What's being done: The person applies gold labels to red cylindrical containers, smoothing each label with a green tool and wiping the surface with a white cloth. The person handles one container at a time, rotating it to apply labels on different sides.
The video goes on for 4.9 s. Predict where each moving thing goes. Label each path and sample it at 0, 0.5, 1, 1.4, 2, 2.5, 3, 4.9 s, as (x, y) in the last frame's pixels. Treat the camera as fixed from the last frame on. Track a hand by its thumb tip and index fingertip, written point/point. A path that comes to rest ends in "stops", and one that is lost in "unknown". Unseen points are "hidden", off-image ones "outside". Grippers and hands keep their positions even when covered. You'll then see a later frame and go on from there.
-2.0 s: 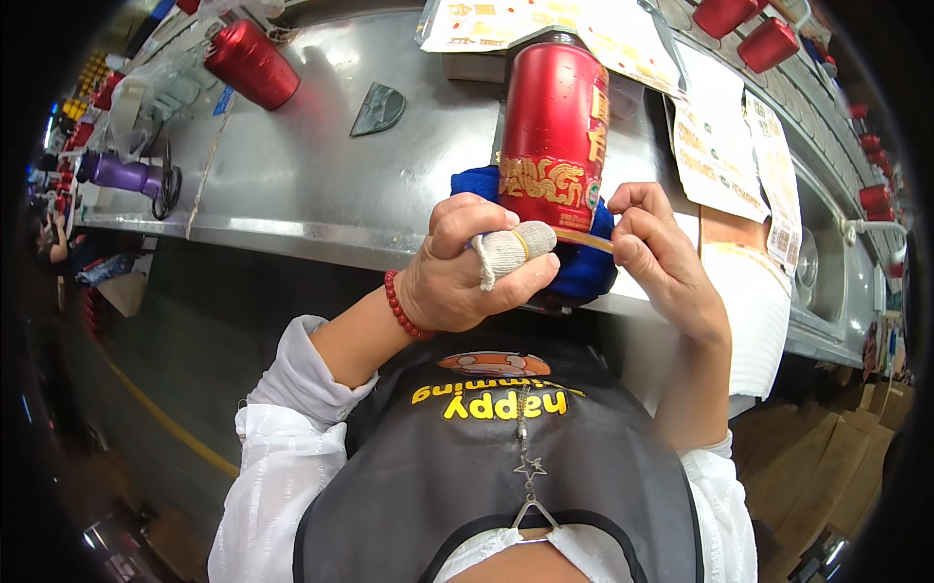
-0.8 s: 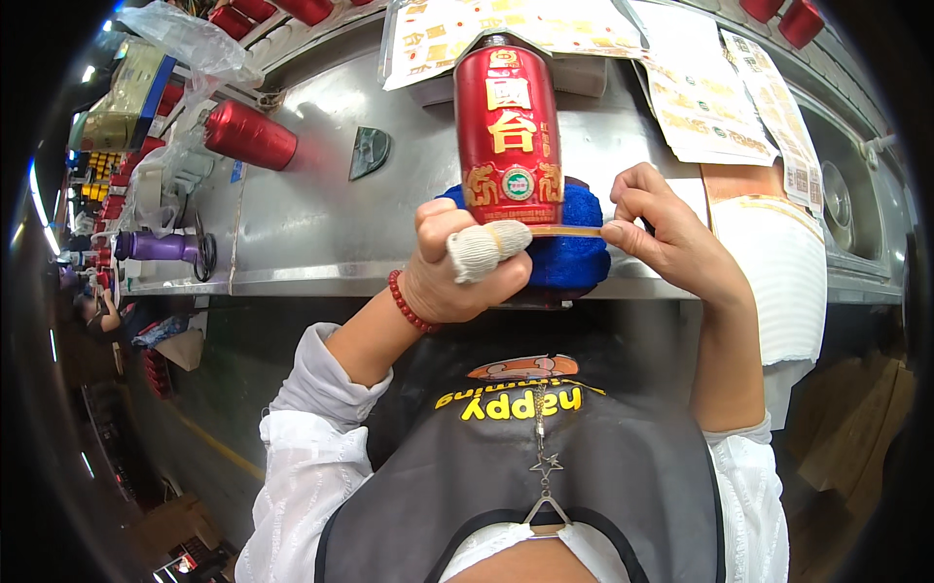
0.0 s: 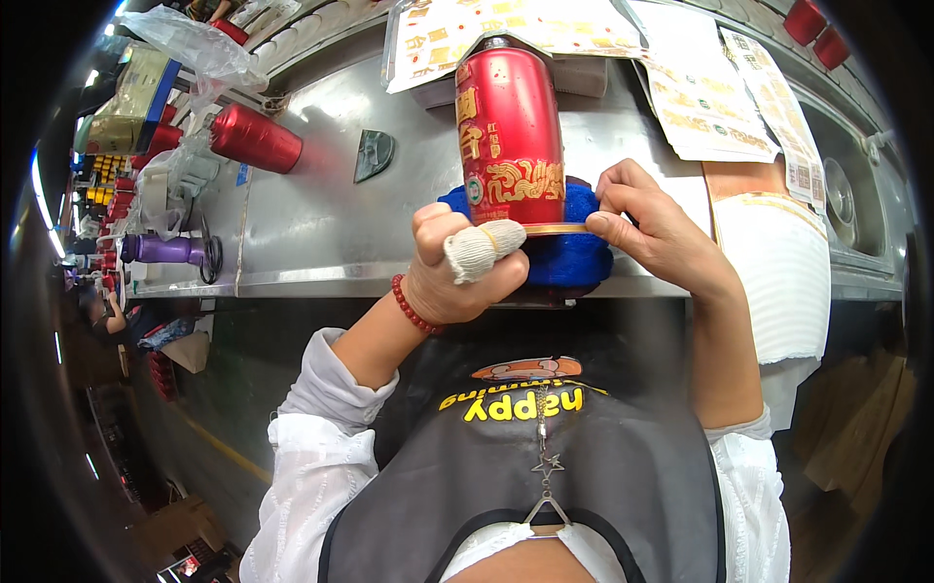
thin gold strip label: (552, 229) (556, 227) (563, 228) (552, 226) (539, 229) (532, 230) (542, 229) (526, 230)
left hand: (504, 261)/(512, 264) (504, 262)/(517, 265) (511, 265)/(527, 266) (507, 261)/(519, 264) (502, 250)/(502, 235) (509, 239)/(490, 174) (505, 222)/(472, 157) (509, 246)/(462, 168)
right hand: (590, 225)/(609, 228) (590, 214)/(607, 229) (588, 229)/(618, 234) (581, 228)/(612, 231) (579, 230)/(609, 231) (608, 251)/(638, 255) (614, 232)/(641, 242) (574, 234)/(590, 231)

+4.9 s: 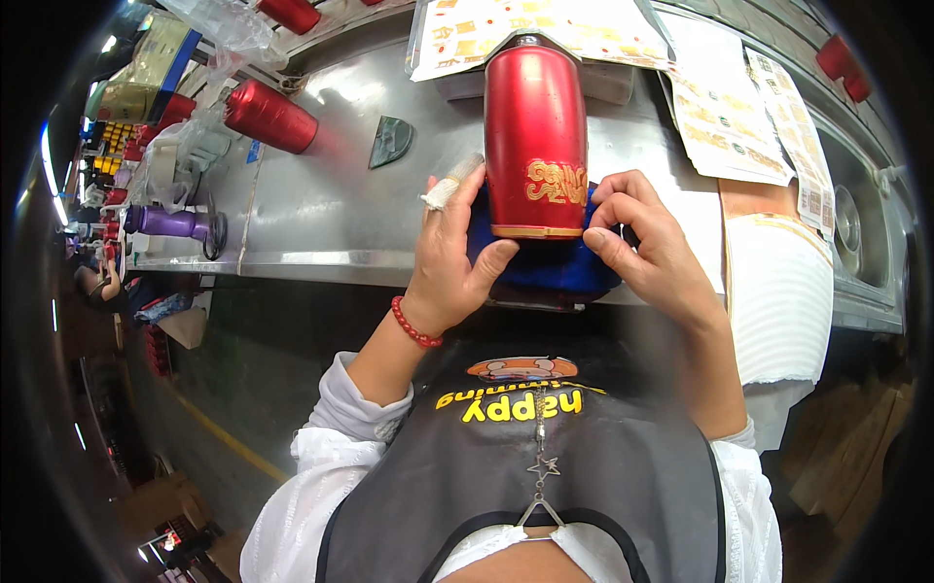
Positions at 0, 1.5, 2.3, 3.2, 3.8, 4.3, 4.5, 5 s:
thin gold strip label: (539, 232) (537, 234) (552, 232) (559, 232) (541, 232) (525, 232) (553, 228) (522, 233)
green scraper: hidden hidden hidden hidden (632, 236) (578, 245) (589, 241) (581, 251)
left hand: (520, 246)/(478, 164) (499, 240)/(462, 176) (506, 276)/(508, 236) (524, 222)/(482, 160) (544, 264)/(579, 250) (535, 240)/(504, 161) (554, 236)/(547, 151) (520, 240)/(501, 164)
right hand: (586, 239)/(602, 237) (569, 248)/(593, 240) (578, 248)/(602, 242) (578, 247)/(603, 241) (609, 233)/(615, 204) (583, 214)/(584, 195) (591, 213)/(594, 196) (588, 222)/(588, 204)

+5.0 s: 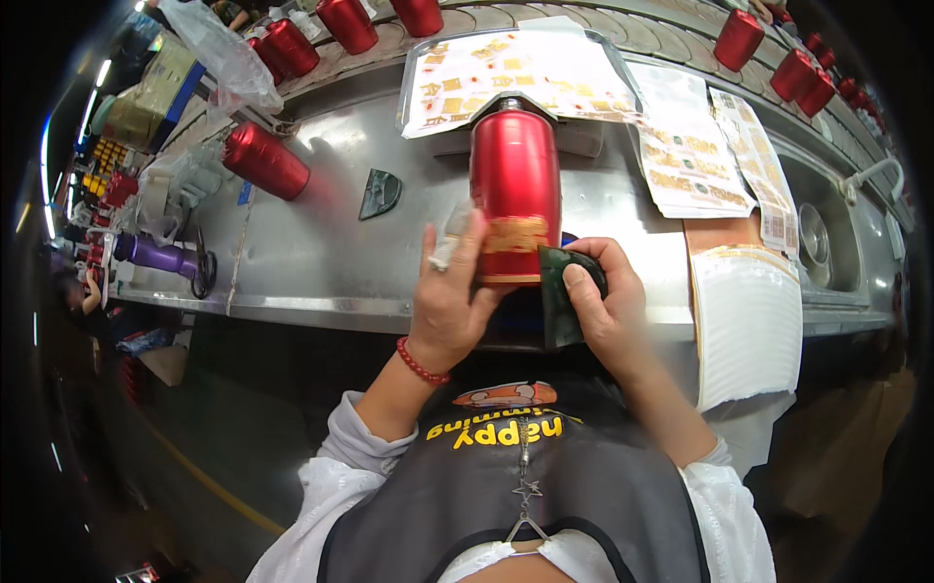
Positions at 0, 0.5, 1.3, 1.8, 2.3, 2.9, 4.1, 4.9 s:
red bottle with gold decorations: (515, 192) (512, 191) (497, 210) (524, 201) stops
thin gold strip label: (511, 278) (505, 275) (499, 308) (524, 297) stops
green scraper: (563, 293) (569, 287) hidden hidden hidden hidden (589, 160) (580, 165)
gold square-emblem label: hidden hidden hidden (737, 129) (534, 178) stops
left hand: (508, 285)/(494, 215) (495, 280)/(460, 217) (482, 298)/(446, 240) (513, 293)/(469, 224) (529, 292)/(486, 202) (512, 170)/(492, 137) (520, 168)/(491, 135) (520, 170)/(491, 131)
right hand: (570, 267)/(569, 251) (590, 266)/(585, 237) (791, 173)/(795, 180) (742, 141)/(746, 141) (534, 149)/(544, 135) (561, 150)/(567, 140) (548, 160)/(569, 153) (535, 166)/(569, 151)

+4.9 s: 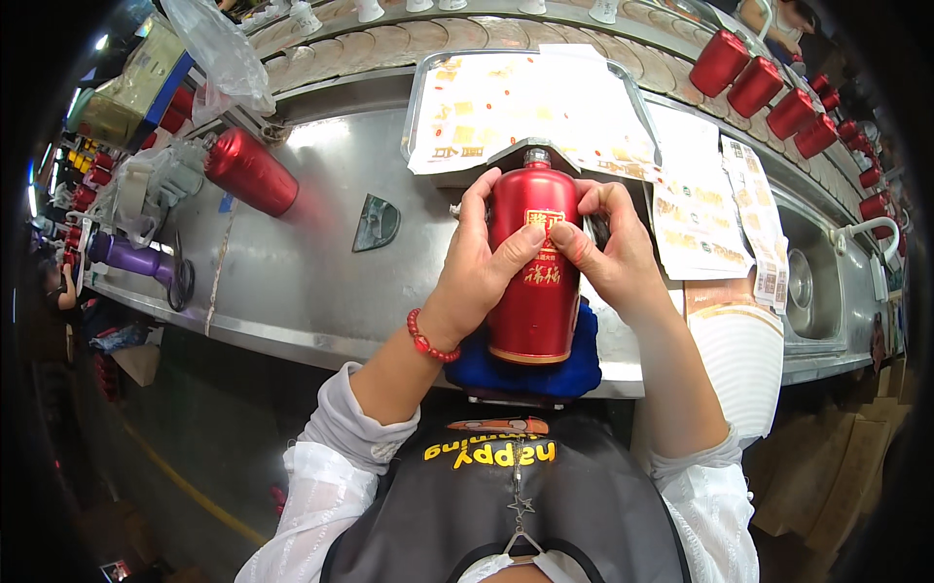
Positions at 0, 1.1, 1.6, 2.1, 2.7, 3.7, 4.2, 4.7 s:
red bottle with gold decorations: (533, 262) (534, 260) (536, 263) (531, 259) (533, 260) (543, 263) (522, 296) (265, 562)
green scraper: (595, 229) hidden (613, 228) (528, 315) (578, 314) hidden hidden hidden
gold square-emblem label: (543, 245) (544, 241) (545, 244) (549, 242) (544, 244) (550, 242) (534, 264) (274, 564)
left hand: (533, 230)/(499, 175) (506, 232)/(490, 184) (521, 367)/(525, 255) (528, 355)/(488, 265) (520, 377)/(503, 280) (515, 296)/(529, 265) (471, 167)/(490, 167) (215, 573)/(213, 561)
right hand: (550, 229)/(583, 209) (560, 215)/(575, 201) (595, 210)/(603, 200) (547, 303)/(548, 289) (582, 297)/(584, 277) (655, 327)/(652, 293) (566, 383)/(612, 304) (330, 469)/(275, 453)

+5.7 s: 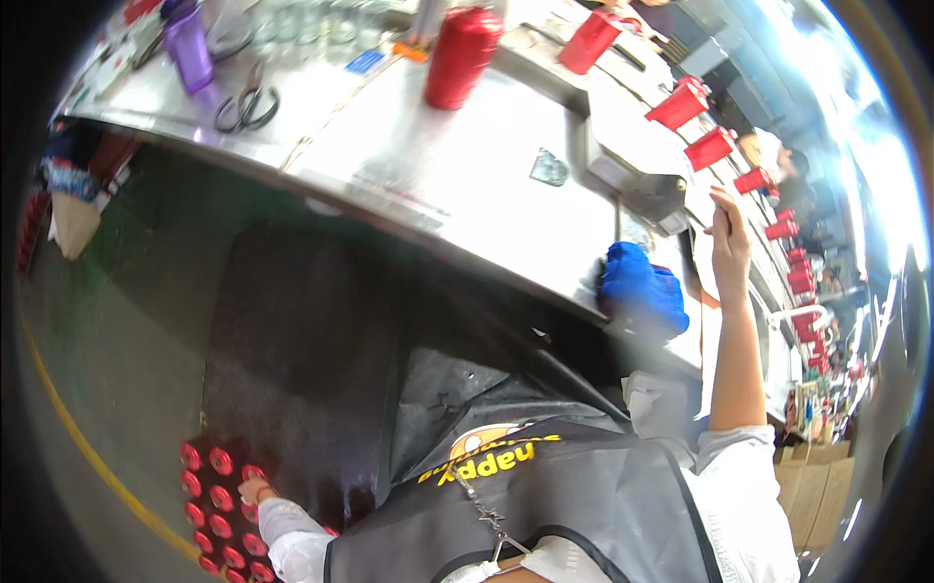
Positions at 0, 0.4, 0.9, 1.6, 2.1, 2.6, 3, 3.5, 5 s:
red bottle: (463, 55) (463, 55) (463, 55) (463, 55) (470, 63) (534, 83) (635, 245) (642, 239) (637, 246)
red bottle: (711, 149) (711, 149) (735, 196) (752, 226) (590, 95) (540, 83) stops
left hand: (249, 469)/(245, 485) (300, 463)/(281, 462) (277, 379)/(266, 375) (675, 195)/(679, 168) (485, 24)/(463, 11) outside/(521, 8) (647, 164)/(657, 184) (667, 173)/(670, 189) (645, 192)/(628, 182)
right hand: (720, 210)/(711, 193) (666, 94)/(661, 87) (756, 186)/(759, 183) (798, 204)/(792, 202) (600, 60)/(608, 62) (620, 166)/(636, 92) (644, 312)/(679, 251) (644, 303)/(678, 252) (672, 202)/(666, 189)

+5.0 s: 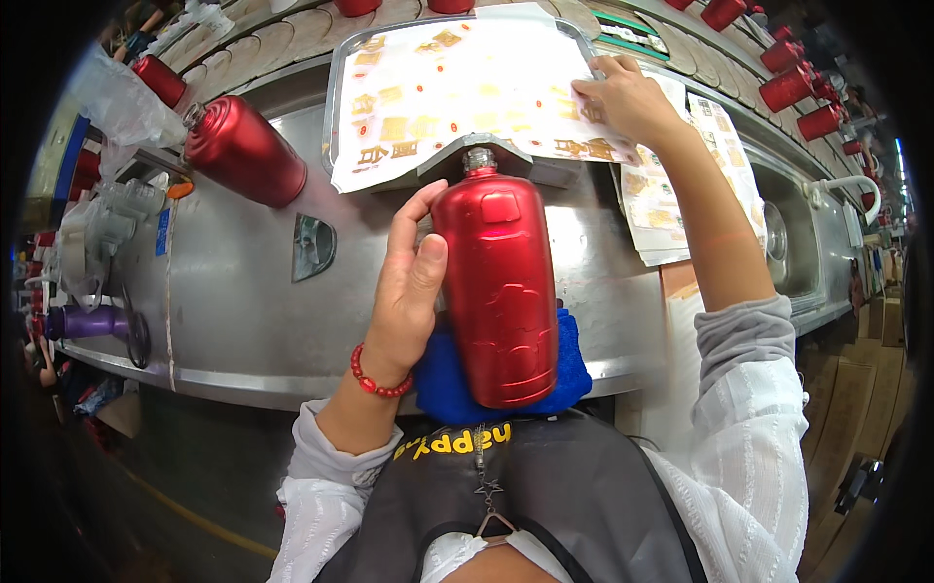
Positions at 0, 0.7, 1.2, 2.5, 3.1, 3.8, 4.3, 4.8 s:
red bottle: (496, 287) (496, 285) (497, 287) (500, 306) (498, 306) (496, 299) stops
left hand: (432, 233)/(438, 187) (434, 238)/(443, 189) (438, 242)/(450, 192) (526, 304)/(430, 206) (481, 285)/(436, 203) (501, 294)/(437, 206) (502, 295)/(436, 208) (479, 241)/(437, 181)
right hand: (598, 106)/(582, 86) (595, 73)/(571, 60) (589, 45)/(599, 45) (494, 215)/(510, 192) (486, 213)/(515, 193) (492, 203)/(513, 187) (528, 288)/(541, 174) (521, 299)/(542, 183)

